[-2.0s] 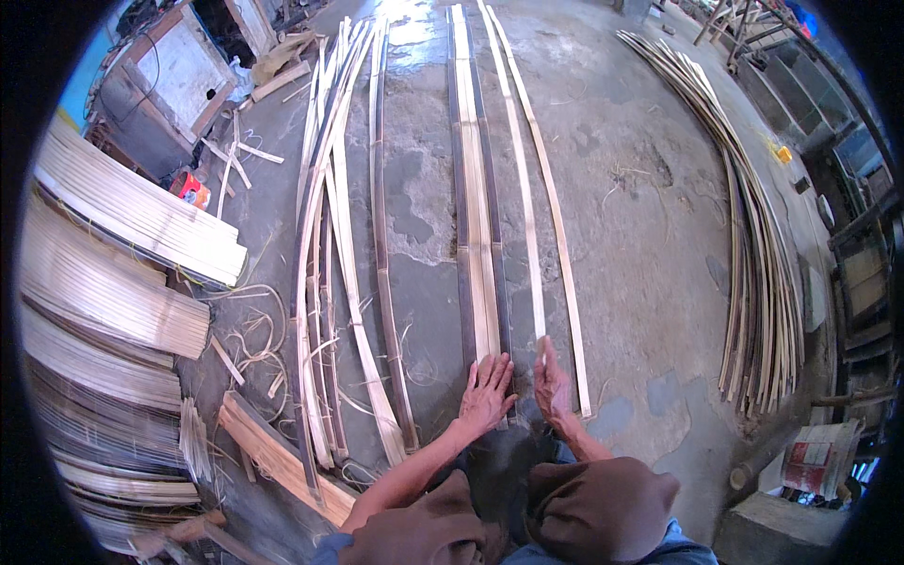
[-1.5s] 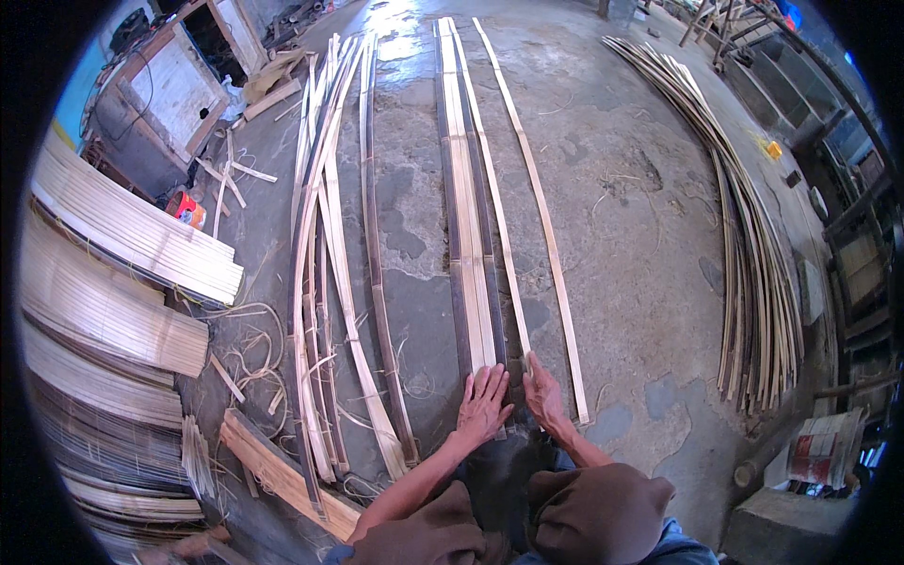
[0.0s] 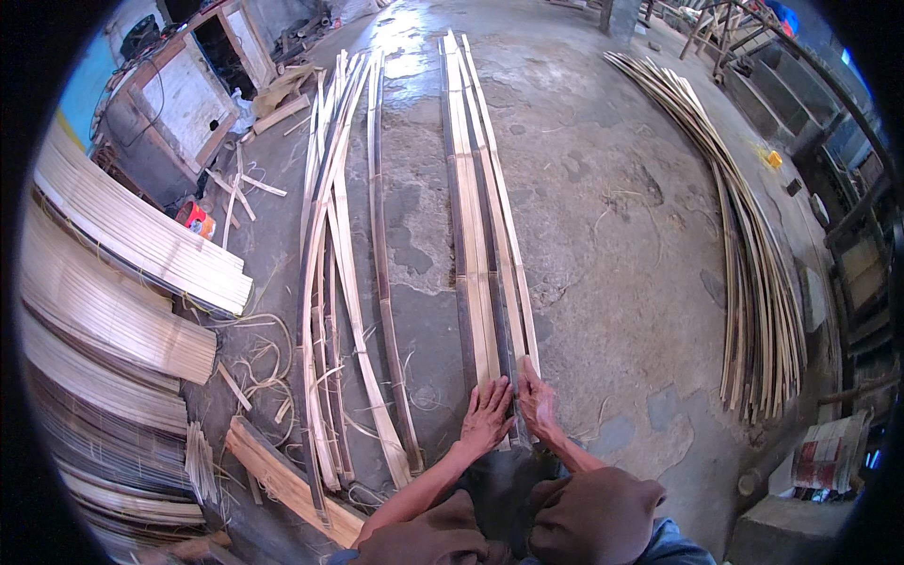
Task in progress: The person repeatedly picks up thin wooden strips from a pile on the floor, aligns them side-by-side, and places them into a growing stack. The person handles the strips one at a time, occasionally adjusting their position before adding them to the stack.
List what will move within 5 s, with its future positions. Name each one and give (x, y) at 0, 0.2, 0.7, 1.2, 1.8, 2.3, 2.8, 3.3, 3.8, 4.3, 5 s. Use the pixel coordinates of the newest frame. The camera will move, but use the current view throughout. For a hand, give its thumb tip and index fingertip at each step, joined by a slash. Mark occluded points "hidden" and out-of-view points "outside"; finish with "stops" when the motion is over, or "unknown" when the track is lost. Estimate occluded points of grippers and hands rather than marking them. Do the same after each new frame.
left hand: (515, 418)/(510, 386) (510, 418)/(506, 388) (513, 417)/(508, 386) (513, 418)/(511, 386) (519, 422)/(514, 392) (520, 423)/(516, 391) (521, 422)/(516, 390) (410, 394)/(399, 383) (394, 415)/(395, 412) (287, 449)/(287, 451) (312, 471)/(323, 485)
right hand: (523, 376)/(529, 357) (516, 380)/(523, 363) (518, 383)/(523, 365) (518, 385)/(523, 364) (540, 381)/(546, 359) (523, 386)/(528, 366) (523, 386)/(527, 365) (551, 374)/(553, 361) (558, 338)/(553, 329) (527, 345)/(519, 335) (490, 370)/(490, 364)

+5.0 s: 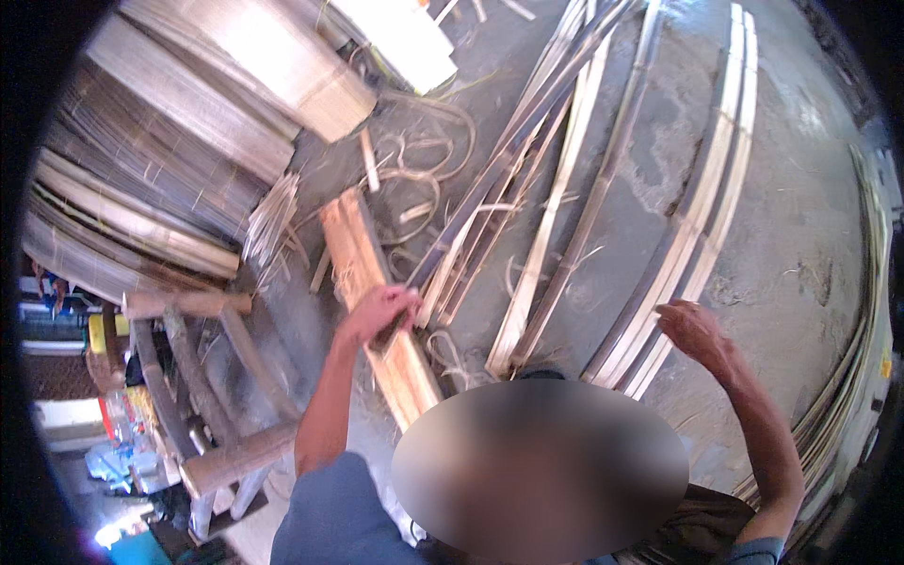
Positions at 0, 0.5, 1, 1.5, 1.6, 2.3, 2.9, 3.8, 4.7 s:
dark bamboo strip: (490, 177) (582, 154) (518, 152) (540, 178) (546, 174) (557, 164) (551, 146) (578, 158) (142, 320)
pair of pale bamboo strips: (496, 181) (589, 157) (526, 156) (547, 186) (553, 182) (564, 174) (557, 153) (586, 165) (142, 322)
left hand: (415, 297)/(414, 316) (497, 277)/(528, 297) (382, 323)/(370, 292) (304, 314)/(279, 274) (322, 284)/(293, 245) (332, 261)/(327, 236) (409, 387)/(424, 382) (466, 364)/(461, 379) (443, 374)/(457, 381)
right hand: (658, 321)/(658, 314) (563, 197)/(553, 212) (505, 173)/(519, 186) (387, 234)/(411, 253) (395, 226)/(414, 253) (390, 235)/(397, 256) (470, 228)/(453, 248) (596, 171)/(560, 176) (276, 359)/(291, 334)

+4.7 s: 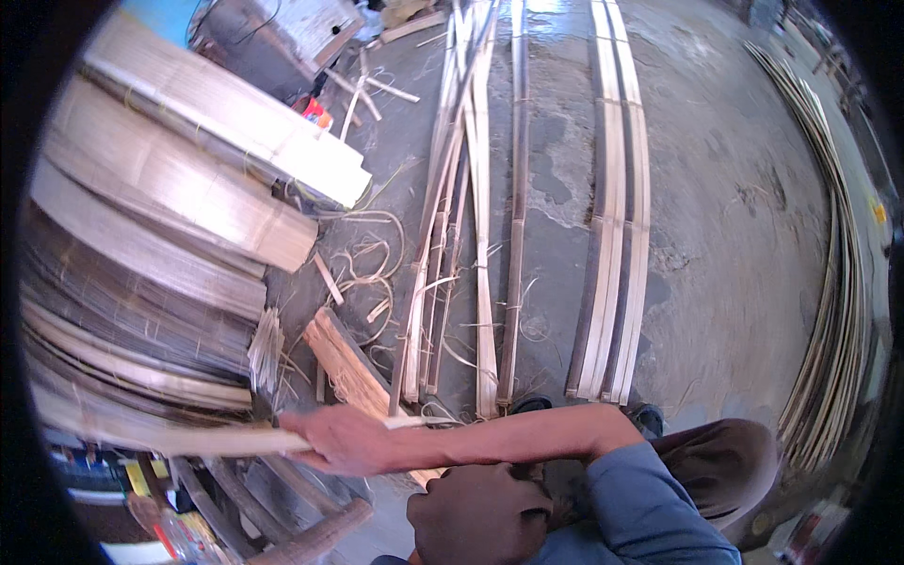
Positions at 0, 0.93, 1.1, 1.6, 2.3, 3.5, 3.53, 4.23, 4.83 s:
dark bamboo strip: (184, 441) (457, 232) (436, 235) (487, 224) (326, 258) (452, 274) (454, 278) (455, 278) (300, 438)
pair of pale bamboo strips: (184, 444) (474, 233) (452, 235) (483, 224) (326, 261) (458, 274) (460, 278) (378, 361) (300, 442)
left hand: (444, 436)/(461, 438) (429, 326)/(439, 335) (434, 315)/(456, 337) (475, 393)/(477, 402) (476, 386)/(487, 392) (451, 328)/(465, 343) (453, 335)/(467, 350) (479, 399)/(481, 408) (475, 398)/(483, 398)
right hand: (287, 448)/(294, 429) (429, 376)/(431, 395) (448, 394)/(452, 403) (481, 194)/(464, 210) (348, 306)/(364, 319) (461, 355)/(465, 371) (473, 335)/(475, 352) (425, 175)/(427, 208) (316, 418)/(322, 404)

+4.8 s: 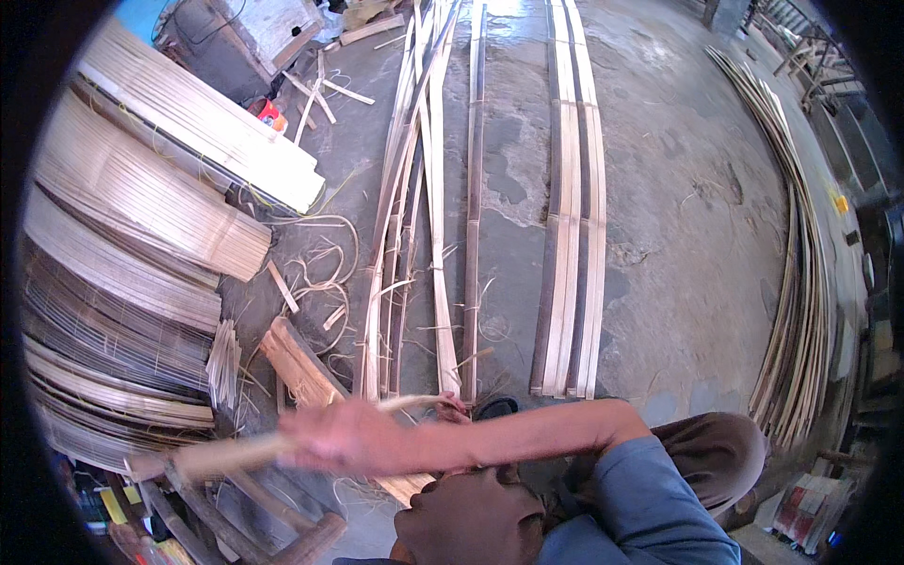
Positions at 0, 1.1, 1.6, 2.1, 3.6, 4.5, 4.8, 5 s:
dark bamboo strip: (268, 449) (463, 316) (426, 376) (434, 395) (463, 224) (547, 125) (542, 103) (593, 98)
pair of pale bamboo strips: (268, 453) hidden hidden (437, 397) (467, 225) (553, 126) (553, 106) (601, 101)
left hand: (444, 400)/(451, 400) (455, 362)/(467, 379) (454, 375)/(464, 377) (455, 374)/(465, 380) (448, 333)/(460, 349) (468, 390)/(478, 396) (517, 247)/(517, 272) (594, 124)/(592, 157)
right hand: (285, 425)/(290, 411) (450, 235)/(431, 266) (357, 329)/(378, 351) (349, 436)/(374, 427) (487, 261)/(470, 262) (529, 125)/(522, 141) (568, 240)/(560, 233) (529, 373)/(522, 355)

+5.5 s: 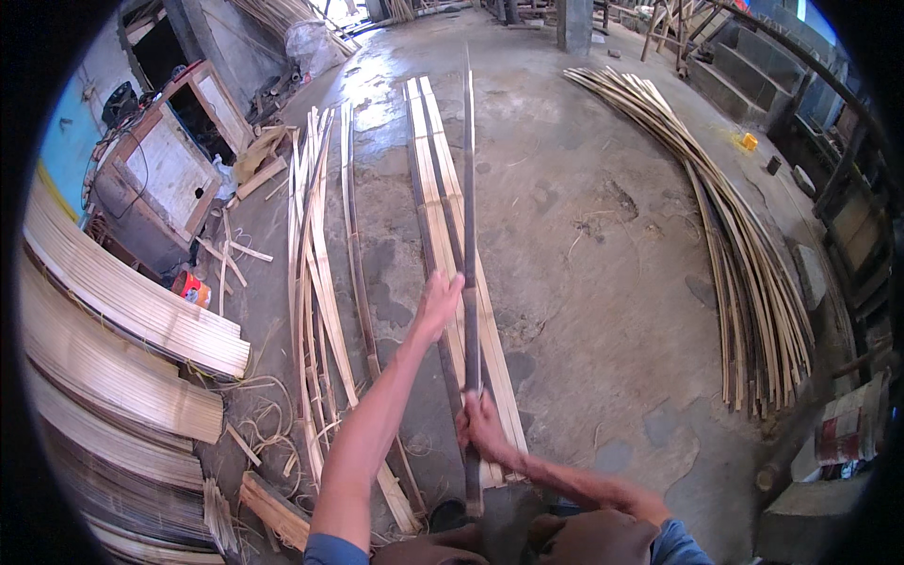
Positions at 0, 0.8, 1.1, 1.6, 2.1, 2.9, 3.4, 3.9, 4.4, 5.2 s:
dark bamboo strip: (470, 261) (490, 294) (482, 300) (478, 302) (481, 297) (478, 306) (481, 305) (475, 306) (478, 309) (562, 299)
thin bamboo fibre tie: hidden (496, 371) (484, 381) (478, 381) (484, 380) (487, 387) (495, 380) (482, 393) (421, 410) hidden
left hand: (441, 283)/(435, 281) (509, 443)/(509, 449) (493, 452)/(491, 457) (486, 455)/(484, 458) (488, 454)/(487, 458) (490, 456)/(487, 457) (484, 451)/(486, 458) (487, 451)/(488, 456) (496, 451)/(496, 455) (542, 458)/(539, 454)
right hand: (456, 398)/(451, 403) (528, 378)/(513, 382) (493, 369)/(488, 380) (488, 374)/(484, 383) (497, 370)/(491, 383) (497, 385)/(494, 397) (496, 378)/(501, 381) (490, 385)/(487, 371) (436, 428)/(431, 416) (585, 448)/(598, 446)

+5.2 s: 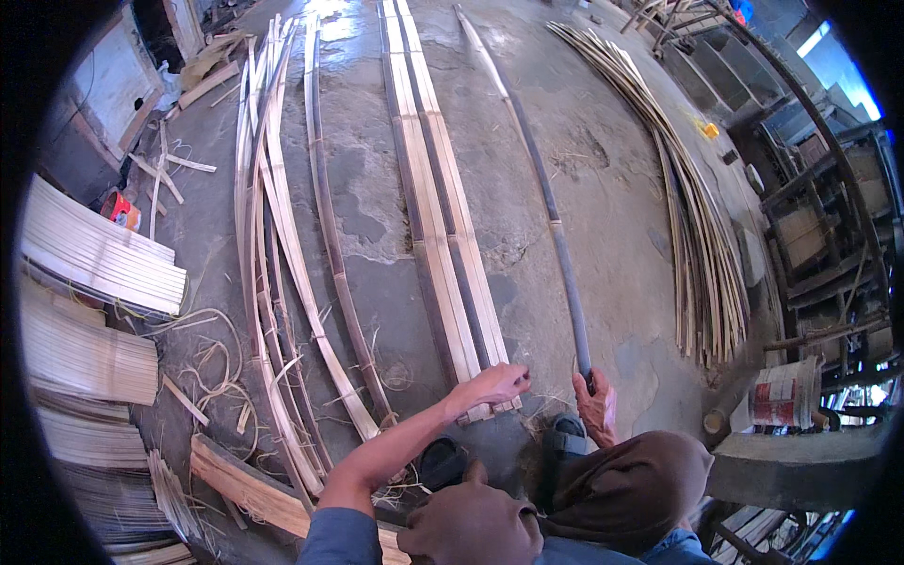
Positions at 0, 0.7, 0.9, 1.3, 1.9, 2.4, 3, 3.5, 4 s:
dark bamboo strip: (555, 223) (544, 221) (548, 223) (545, 225) (545, 225) (518, 222) (480, 231) stops
left hand: (529, 384)/(522, 381) (461, 406)/(459, 401) (481, 389)/(478, 379) (496, 373)/(490, 341) (498, 373)/(493, 343) stops
right hand: (575, 374)/(583, 373) (569, 342)/(578, 331) (572, 342)/(577, 336) (572, 343)/(578, 335) (577, 343)/(583, 340) (545, 352)/(552, 335) (508, 363)/(513, 342) (506, 363)/(508, 340) (514, 360)/(518, 336)

